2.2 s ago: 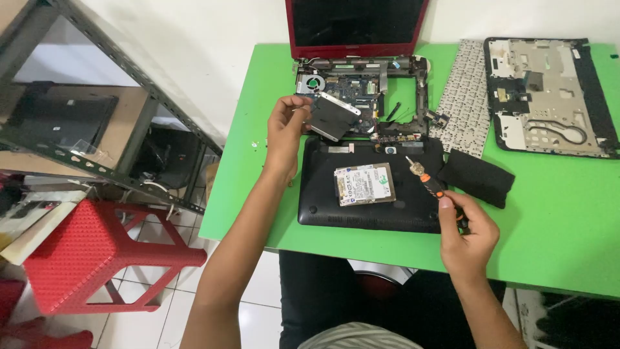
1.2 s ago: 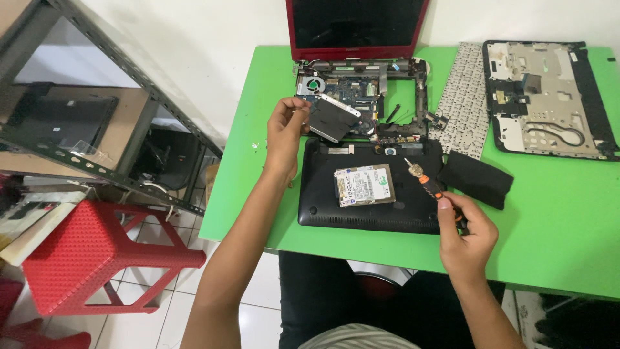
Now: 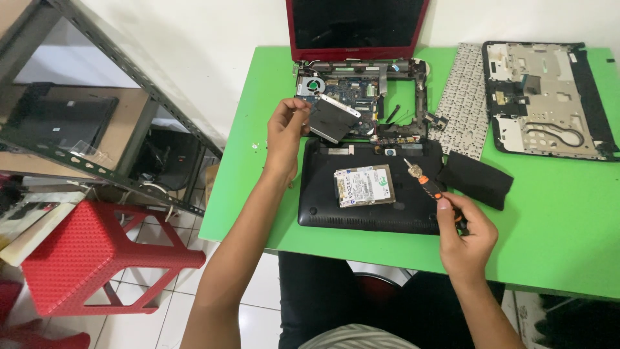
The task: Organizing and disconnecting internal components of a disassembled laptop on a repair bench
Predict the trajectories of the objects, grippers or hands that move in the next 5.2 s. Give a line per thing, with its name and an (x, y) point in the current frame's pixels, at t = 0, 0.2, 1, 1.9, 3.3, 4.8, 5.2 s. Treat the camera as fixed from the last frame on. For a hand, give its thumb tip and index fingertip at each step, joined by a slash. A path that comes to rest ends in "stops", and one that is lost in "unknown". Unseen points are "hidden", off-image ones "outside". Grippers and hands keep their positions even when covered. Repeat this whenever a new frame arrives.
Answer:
orange and black screwdriver: (432, 189) (432, 189) (430, 189) (430, 190) (408, 157) (410, 172) (405, 172)
metal hard drive caddy: (332, 118) (332, 118) (333, 119) (335, 117) (328, 111) (345, 133) (344, 164)
left hand: (306, 112)/(305, 109) (306, 113)/(305, 109) (311, 114)/(310, 111) (340, 130)/(341, 122) (326, 107)/(329, 102) (340, 119)/(340, 129) (355, 148)/(350, 148)
right hand: (444, 201)/(437, 196) (444, 203)/(437, 197) (442, 202)/(437, 196) (441, 202)/(437, 196) (415, 164)/(408, 159) (414, 175)/(411, 164) (408, 179)/(407, 165)

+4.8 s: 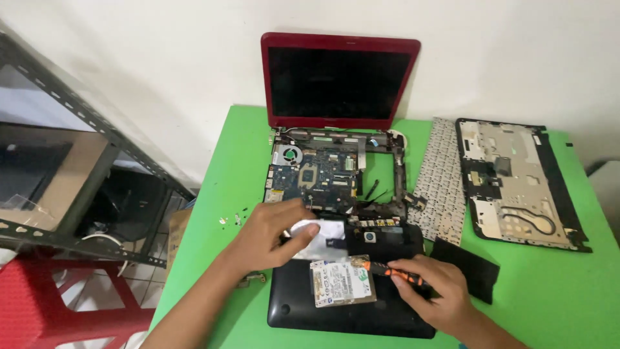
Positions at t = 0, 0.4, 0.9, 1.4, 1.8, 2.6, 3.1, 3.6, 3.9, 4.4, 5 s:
orange and black screwdriver: (389, 272) (384, 273) (407, 245) (412, 240) (430, 233) (397, 249) (376, 267) (379, 262) (382, 262) (391, 253) (411, 240)
metal hard drive caddy: (320, 239) (318, 266) (342, 263) (345, 265) (341, 263) (346, 264) (346, 271) (346, 273) (345, 273) (347, 269) (363, 261)
left hand: (315, 227)/(314, 232) (331, 251)/(325, 243) (319, 296)/(342, 235) (322, 284)/(340, 245) (323, 282)/(335, 244) (329, 284)/(339, 248) (330, 294)/(339, 254) (329, 293)/(340, 252) (330, 292)/(344, 246) (332, 291)/(351, 236) (337, 257)/(349, 235)
right hand: (394, 277)/(390, 263) (388, 281)/(386, 265) (422, 247)/(419, 240) (430, 237)/(424, 233) (450, 231)/(443, 229) (412, 261)/(411, 255) (396, 277)/(393, 277) (397, 270)/(394, 260) (393, 274)/(389, 257) (404, 263)/(397, 250) (423, 252)/(418, 241)

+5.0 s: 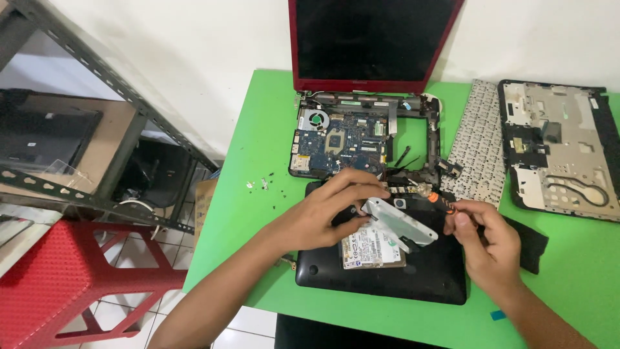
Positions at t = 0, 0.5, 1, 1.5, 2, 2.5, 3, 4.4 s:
orange and black screwdriver: (446, 207) (446, 209) (451, 216) (454, 209) (453, 208) (457, 204) (473, 193) (450, 205)
metal hard drive caddy: (398, 223) (400, 221) (392, 209) (389, 204) (389, 199) (394, 196) (390, 194) (380, 184)
left hand: (370, 220)/(385, 196) (373, 228)/(374, 222) (372, 223)/(370, 216) (371, 222)/(364, 216) (370, 213)/(361, 208) (367, 210)/(363, 208) (366, 208)/(361, 206) (361, 197)/(356, 197)
right hand: (459, 219)/(454, 208) (460, 222)/(455, 210) (463, 228)/(459, 215) (465, 221)/(464, 210) (470, 218)/(464, 211) (477, 203)/(457, 217) (483, 205)/(474, 208) (461, 217)/(458, 211)

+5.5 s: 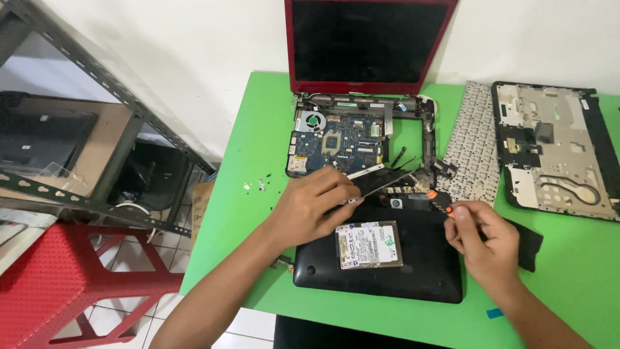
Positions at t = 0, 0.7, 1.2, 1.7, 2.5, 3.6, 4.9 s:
orange and black screwdriver: (444, 205) (434, 205) (437, 212) (420, 225) (413, 237) (425, 228) (470, 184)
metal hard drive caddy: (375, 180) (376, 177) (388, 178) (380, 194) (384, 186) (350, 175) (341, 166)
left hand: (358, 199)/(357, 199) (357, 199)/(357, 201) (355, 203)/(360, 200) (377, 222)/(389, 206) (384, 221)/(387, 204) (340, 177)/(344, 170) (335, 176)/(338, 158)
right hand: (458, 214)/(447, 212) (444, 221)/(431, 216) (445, 223)/(426, 212) (431, 236)/(421, 220) (424, 243)/(415, 256) (431, 238)/(421, 237) (467, 190)/(465, 165)

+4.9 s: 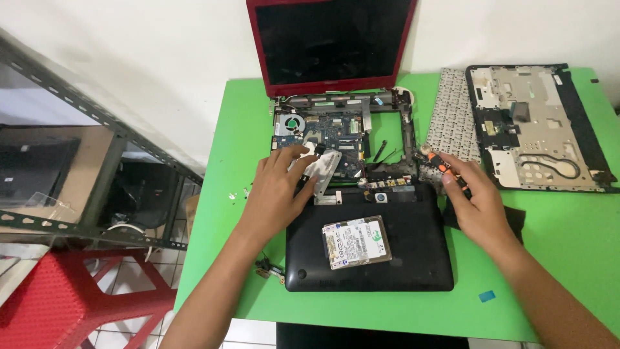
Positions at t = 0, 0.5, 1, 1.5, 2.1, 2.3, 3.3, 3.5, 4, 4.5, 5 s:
orange and black screwdriver: (449, 172) (451, 169) (412, 218) (414, 197) (420, 214) (417, 223) (399, 231) stops
small black connector with cable: (431, 174) (431, 174) (372, 214) (341, 222) (358, 242) stops
left hand: (314, 177)/(315, 159) (320, 180)/(322, 164) (363, 245)/(364, 195) (354, 228)/(343, 224) (348, 217)/(341, 214) (348, 215)/(341, 213) (352, 223)/(358, 215) (353, 224)/(357, 217) stops
right hand: (446, 177)/(442, 153) (452, 177)/(445, 152) (425, 227)/(401, 205) (429, 211)/(414, 188) (428, 226)/(418, 199) (422, 231)/(412, 208) (411, 237)/(395, 220) stops

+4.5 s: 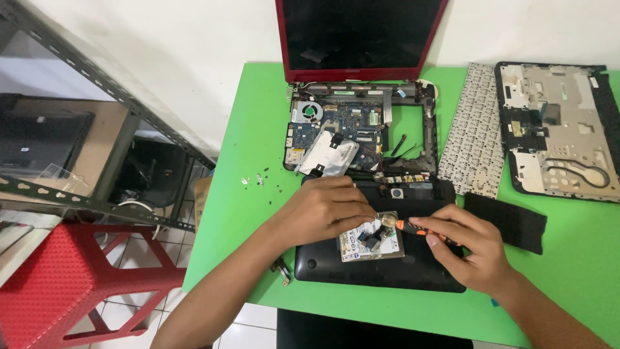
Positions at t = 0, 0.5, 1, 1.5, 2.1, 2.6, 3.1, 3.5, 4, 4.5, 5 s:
orange and black screwdriver: (418, 231) (418, 231) (418, 230) (418, 231) (418, 232) (422, 228) (424, 220) (423, 221) (421, 221) (423, 219) (465, 188)
small black connector with cable: (374, 237) (374, 237) (374, 237) (374, 237) (374, 237) (374, 237) (374, 237) (374, 237) (374, 237) (374, 237) (411, 200)
left hand: (372, 220)/(377, 215) (371, 220)/(376, 215) (372, 220)/(375, 215) (372, 221)/(377, 216) (372, 223)/(376, 216) (371, 214)/(373, 209) (371, 212)/(372, 211) (374, 227)/(368, 225) (375, 227)/(367, 225) (375, 225)/(370, 222) (379, 228)/(379, 207)
right hand: (430, 235)/(416, 218) (430, 235)/(416, 218) (429, 235)/(415, 218) (429, 235)/(415, 218) (428, 235)/(414, 218) (430, 235)/(421, 215) (431, 230)/(435, 215) (433, 222)/(434, 216) (431, 221)/(429, 218) (434, 217)/(429, 217) (480, 193)/(472, 191)

